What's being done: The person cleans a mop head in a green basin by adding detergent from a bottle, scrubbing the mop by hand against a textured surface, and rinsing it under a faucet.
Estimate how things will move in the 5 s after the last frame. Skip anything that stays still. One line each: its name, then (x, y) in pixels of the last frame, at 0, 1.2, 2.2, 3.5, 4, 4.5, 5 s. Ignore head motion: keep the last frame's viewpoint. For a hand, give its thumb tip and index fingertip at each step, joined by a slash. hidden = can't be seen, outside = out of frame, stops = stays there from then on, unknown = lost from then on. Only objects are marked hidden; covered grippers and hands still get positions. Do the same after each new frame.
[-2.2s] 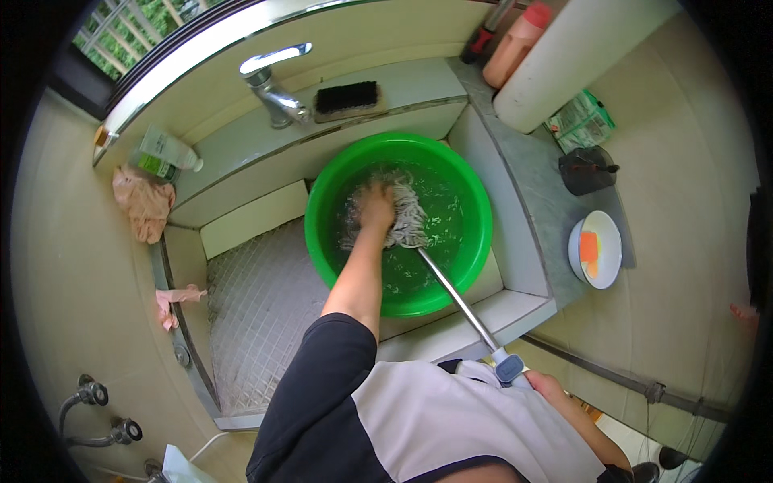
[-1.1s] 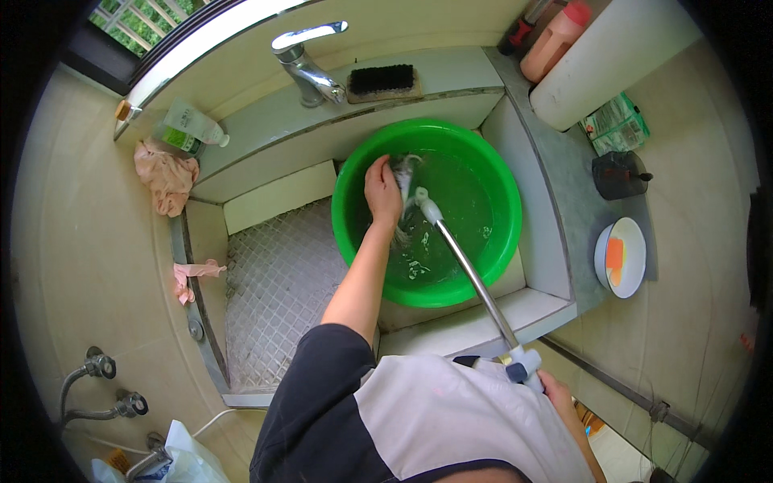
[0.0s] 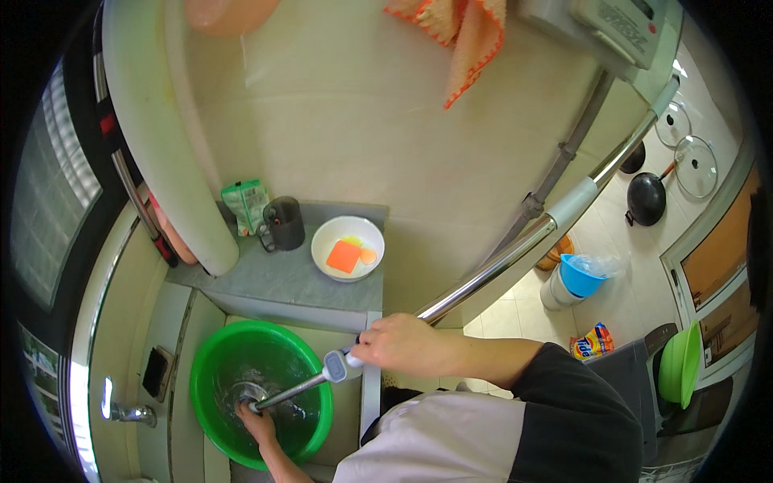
left hand: (261, 409)/(246, 401) (259, 399)/(246, 398) (238, 400)/(222, 392) (560, 315)/(560, 309) (574, 276)/(576, 271) (567, 222)/(565, 218) (543, 193)/(540, 192)
right hand: (377, 358)/(373, 353) (233, 312)/(230, 312) (410, 384)/(408, 381) (578, 326)/(576, 323) (586, 287)/(583, 284) (592, 247)/(589, 246) (570, 212)/(567, 211)

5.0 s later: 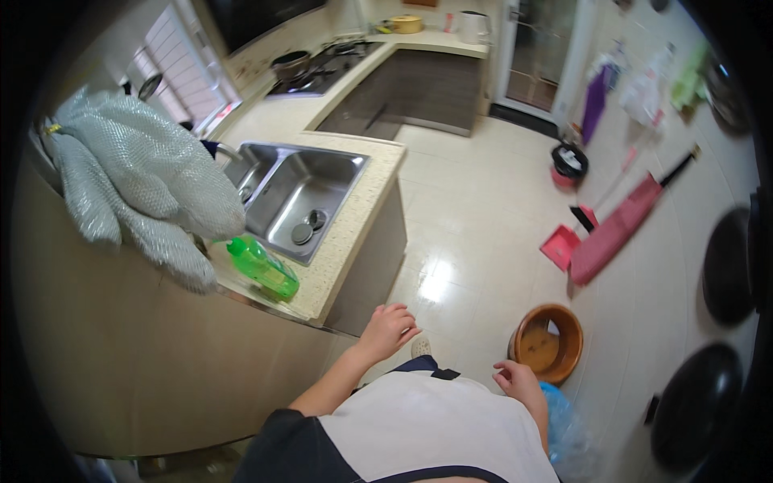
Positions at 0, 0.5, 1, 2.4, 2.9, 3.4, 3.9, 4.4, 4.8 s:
green detergent pump bottle: (266, 269) (266, 269) (256, 287) (366, 475) outside (208, 474) (146, 453) (109, 423) (91, 386)
left hand: (417, 332)/(413, 327) (389, 242)/(384, 234) (229, 261)/(216, 274) outside outside outside (114, 465)/(116, 457) (87, 435)/(87, 431) (71, 389)/(73, 388)
right hand: (497, 376)/(499, 368) (490, 281)/(488, 276) (490, 211)/(485, 208) (391, 471)/(361, 482) outside (219, 479)/(204, 465) (156, 456)/(144, 443) (119, 427)/(111, 415) (101, 391)/(97, 380)

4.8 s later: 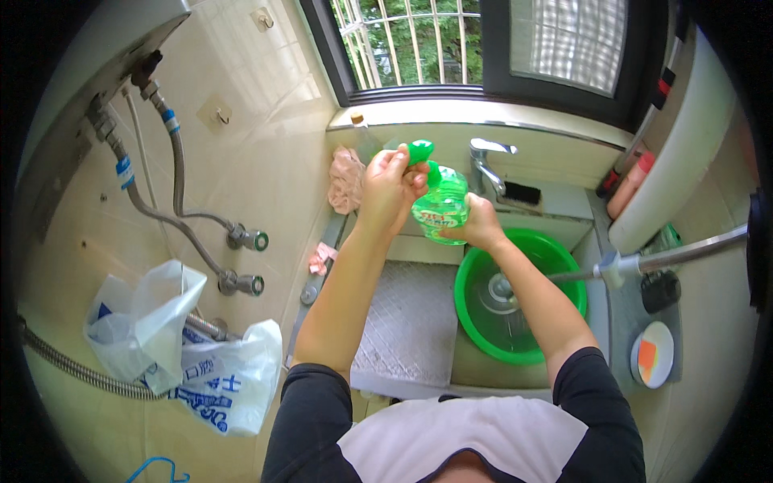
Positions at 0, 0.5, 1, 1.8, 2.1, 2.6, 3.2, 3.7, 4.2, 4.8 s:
spin mop with steel handle: (501, 289) (501, 289) (501, 289) (501, 289) (501, 289) (503, 296) (500, 293) (503, 314) (517, 306) (512, 314)
green detergent pump bottle: (440, 202) (441, 162) stops
left hand: (400, 143)/(410, 152) (422, 110)/(432, 115) (407, 106)/(424, 113) (414, 111)/(421, 123) (431, 215)/(434, 226) (464, 276)/(458, 286) (467, 291)/(466, 302) (472, 292)/(470, 304) (480, 291)/(476, 304) (514, 284)/(512, 285)
right hand: (442, 231)/(452, 204) (442, 178)/(453, 166) (423, 102)/(427, 109) (450, 99)/(457, 99) (540, 258)/(548, 255) (539, 301)/(541, 298) (518, 323)/(521, 319) (535, 385)/(541, 376) (546, 407)/(541, 406) (540, 401)/(533, 418)

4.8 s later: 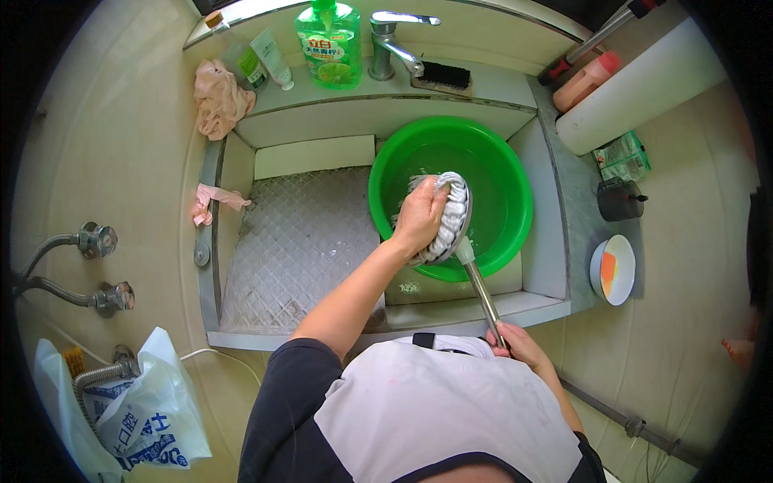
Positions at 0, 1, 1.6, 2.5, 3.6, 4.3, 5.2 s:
spin mop with steel handle: (447, 220) (384, 219) (387, 217) (374, 215) (364, 213) (361, 219) (358, 213)
left hand: (446, 188)/(444, 188) (376, 172)/(360, 183) (395, 223)/(386, 199) (320, 224)/(347, 224) (381, 222)/(379, 196) (362, 156)/(361, 165) (367, 215)/(364, 200)
right hand: (497, 324)/(492, 343) (451, 315)/(475, 323) (402, 186)/(393, 173) (404, 194)/(398, 180) (388, 209)/(384, 189) stops

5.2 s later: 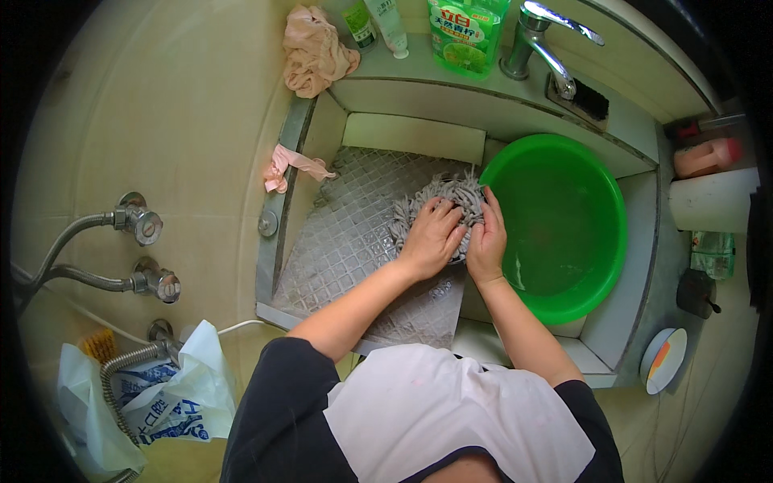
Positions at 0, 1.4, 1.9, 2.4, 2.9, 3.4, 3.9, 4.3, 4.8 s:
spin mop with steel handle: (449, 215) (441, 219) (445, 214) (453, 215) (452, 201) (454, 203) (435, 198) (446, 204) (444, 196)
left hand: (461, 225)/(462, 206) (430, 214)/(434, 194) (443, 193)/(438, 176) (457, 184)/(461, 176) (453, 172)/(449, 167) (456, 168)/(451, 161) (480, 204)/(486, 177) (446, 200)/(457, 182) (446, 166)/(447, 156)
right hand: (481, 223)/(481, 198) (447, 205)/(447, 199) (450, 196)/(449, 178) (476, 285)/(487, 255) (469, 271)/(476, 242) (467, 273)/(473, 239) (463, 272)/(467, 239) (462, 269)/(465, 238) (458, 262)/(468, 233)

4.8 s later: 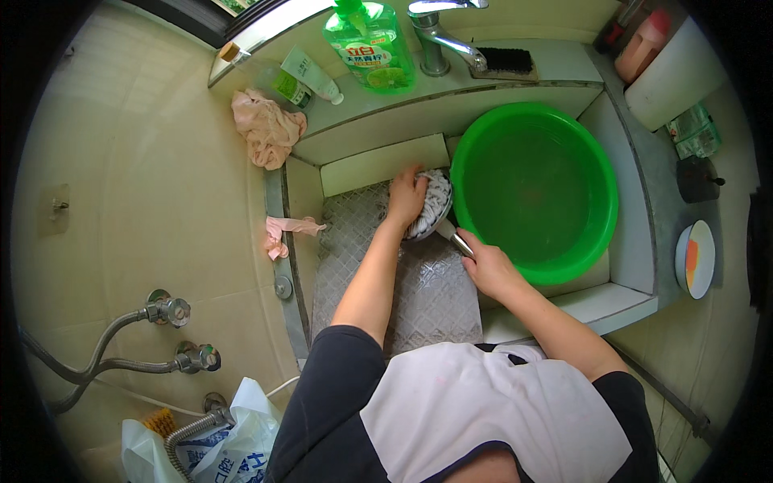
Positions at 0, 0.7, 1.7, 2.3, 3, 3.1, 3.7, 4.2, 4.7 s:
spin mop with steel handle: (429, 205) (454, 212) (470, 212) (472, 209) (471, 208) (471, 209) (472, 208) (464, 205) (465, 214)
left hand: (421, 178)/(420, 169) (479, 222)/(468, 221) (482, 215)/(488, 190) (453, 181)/(447, 163) (458, 205)/(463, 186) (469, 223)/(478, 198) (472, 193)/(463, 170) (444, 194)/(452, 184) (483, 180)/(481, 177)
right hand: (463, 258)/(462, 229) (489, 268)/(501, 258) (478, 232)/(478, 224) (484, 212)/(478, 229) (499, 197)/(480, 226) (501, 197)/(480, 228) (474, 221)/(477, 214) (464, 230)/(471, 207) (466, 232)/(472, 213)

